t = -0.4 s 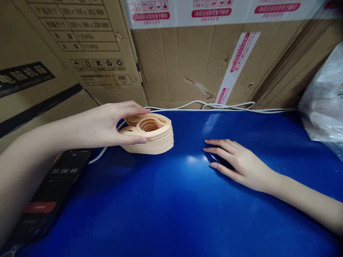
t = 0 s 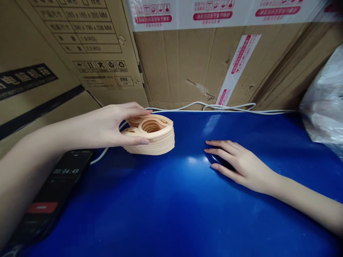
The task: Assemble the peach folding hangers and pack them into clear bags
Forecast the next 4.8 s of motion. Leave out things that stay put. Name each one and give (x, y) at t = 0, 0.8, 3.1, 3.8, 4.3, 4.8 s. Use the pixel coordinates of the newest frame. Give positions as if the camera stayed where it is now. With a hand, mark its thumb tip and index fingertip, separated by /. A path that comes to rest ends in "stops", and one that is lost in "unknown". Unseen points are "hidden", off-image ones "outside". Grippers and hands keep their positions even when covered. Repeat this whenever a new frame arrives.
clear plastic bag: hidden hidden (233, 181) (231, 180) (231, 179) (233, 197)
left hand: (151, 137)/(153, 118) (181, 169)/(190, 137) (210, 170)/(202, 154) (203, 182)/(205, 168) (201, 189)/(207, 166) (205, 192)/(202, 168)
right hand: (214, 165)/(204, 153) (213, 166)/(204, 154) outside/(230, 250) (229, 205)/(210, 178) (252, 226)/(222, 180) (244, 201)/(225, 199)

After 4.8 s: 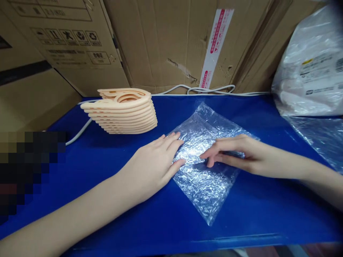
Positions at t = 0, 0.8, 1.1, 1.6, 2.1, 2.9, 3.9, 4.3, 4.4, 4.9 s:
peach folding hanger: (119, 99) (119, 99) (119, 99) (119, 99) (119, 99) (119, 99) (122, 100) (161, 127) (184, 146) (193, 151)
clear plastic bag: (209, 161) (203, 163) (207, 164) (206, 161) (215, 171) (206, 161) (205, 159) (207, 177) stops
left hand: (184, 160)/(183, 142) (178, 200)/(184, 138) (177, 203)/(184, 135) (172, 200)/(182, 129) (178, 207)/(187, 132) (173, 190)/(182, 121) (134, 115)/(125, 89) (181, 160)/(162, 101) (198, 181)/(182, 120) (201, 184)/(192, 122)
right hand: (218, 160)/(201, 162) (217, 151)/(204, 135) (226, 140)/(222, 138) (217, 184)/(194, 146) (204, 197)/(180, 152) (238, 162)/(213, 135) (238, 145)/(222, 132) (241, 132)/(233, 121) (228, 151)/(226, 134) (219, 151)/(213, 129)

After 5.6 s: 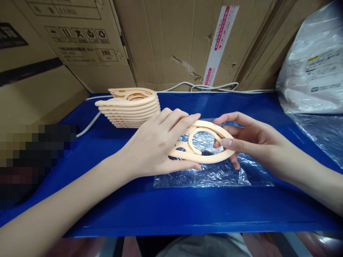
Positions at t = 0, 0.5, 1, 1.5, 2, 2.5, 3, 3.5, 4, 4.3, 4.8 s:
peach folding hanger: (196, 142) (203, 146) (267, 127) (239, 134) (219, 138) (193, 133) (190, 132) stops
clear plastic bag: (209, 166) (209, 166) (212, 158) (213, 157) (213, 158) (213, 157) (212, 156) stops
left hand: (200, 168)/(196, 117) (209, 175)/(200, 118) (179, 173)/(181, 125) (178, 174)/(181, 127) (179, 176)/(179, 126) (181, 178)/(184, 132) (180, 179)/(185, 133) (180, 158)/(180, 123) (175, 142)/(178, 123) (175, 139)/(183, 124) (143, 100)/(132, 70)
right hand: (219, 142)/(213, 124) (212, 167)/(208, 122) (266, 130)/(255, 105) unknown

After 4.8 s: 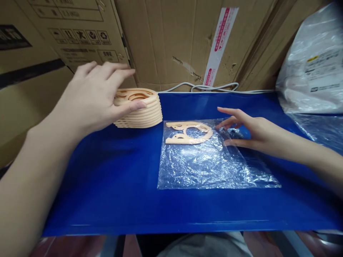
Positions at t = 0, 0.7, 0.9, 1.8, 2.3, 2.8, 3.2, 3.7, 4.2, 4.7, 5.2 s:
peach folding hanger: (133, 96) (132, 97) (133, 87) (200, 142) (221, 135) (263, 142) (228, 158) (207, 162) (193, 164) stops
left hand: (145, 100)/(134, 71) (145, 104)/(137, 86) (153, 104)/(137, 73) (194, 164)/(190, 118) (203, 177)/(196, 115) (173, 186)/(182, 133) (174, 185)/(183, 133) (176, 167)/(180, 137) (180, 174)/(184, 139) (184, 145)/(185, 124) (146, 106)/(139, 84)
right hand: (224, 143)/(216, 109) (224, 143)/(215, 112) (238, 126)/(223, 112) (226, 141)/(230, 132) (227, 156)/(221, 109) (265, 152)/(247, 114) (243, 170)/(221, 129) (233, 169)/(213, 129) (222, 167)/(203, 134) (231, 155)/(216, 125) (232, 143)/(222, 115)

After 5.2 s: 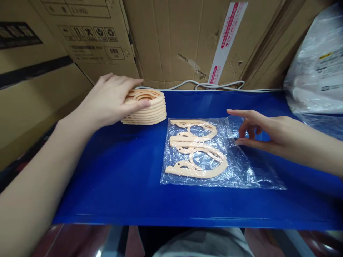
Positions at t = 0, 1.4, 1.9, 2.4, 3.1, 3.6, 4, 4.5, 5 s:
clear plastic bag: (214, 153) (214, 153) (214, 153) (214, 153) (215, 153) (215, 153) (215, 153) (223, 155) (223, 156)
peach folding hanger: (139, 97) (208, 149) (206, 145) (223, 137) (258, 139) (228, 137) (216, 135) (201, 133) (200, 134)
left hand: (151, 102)/(144, 81) (214, 184)/(212, 124) (205, 169)/(206, 121) (214, 174)/(210, 110) (184, 178)/(196, 121) (185, 176)/(195, 121) (167, 125)/(181, 118) (173, 125)/(187, 122) (170, 125)/(183, 124)
right hand: (237, 141)/(227, 113) (229, 153)/(246, 143) (229, 147)/(240, 137) (230, 157)/(227, 107) (265, 150)/(247, 117) (237, 150)/(226, 117) (234, 145)/(225, 113) (222, 138)/(218, 112) (220, 140)/(217, 112)

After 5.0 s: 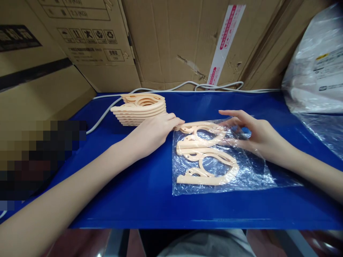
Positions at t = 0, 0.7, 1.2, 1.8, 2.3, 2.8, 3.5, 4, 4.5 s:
peach folding hanger: (140, 102) (140, 102) (140, 102) (140, 102) (143, 102) (179, 120) (207, 139) (239, 135) hidden
left hand: (171, 126)/(184, 125) (175, 124)/(177, 123) (169, 106)/(172, 94) (157, 107)/(145, 87) (155, 112)/(147, 95) (198, 147)/(179, 103) (206, 160)/(208, 117) (199, 178)/(211, 115) (173, 180)/(194, 125)
right hand: (221, 141)/(218, 113) (222, 139)/(216, 118) (221, 140)/(217, 118) (220, 139)/(215, 117) (240, 126)/(229, 110) (239, 134)/(233, 134) (232, 145)/(238, 132) (237, 160)/(229, 119) unknown

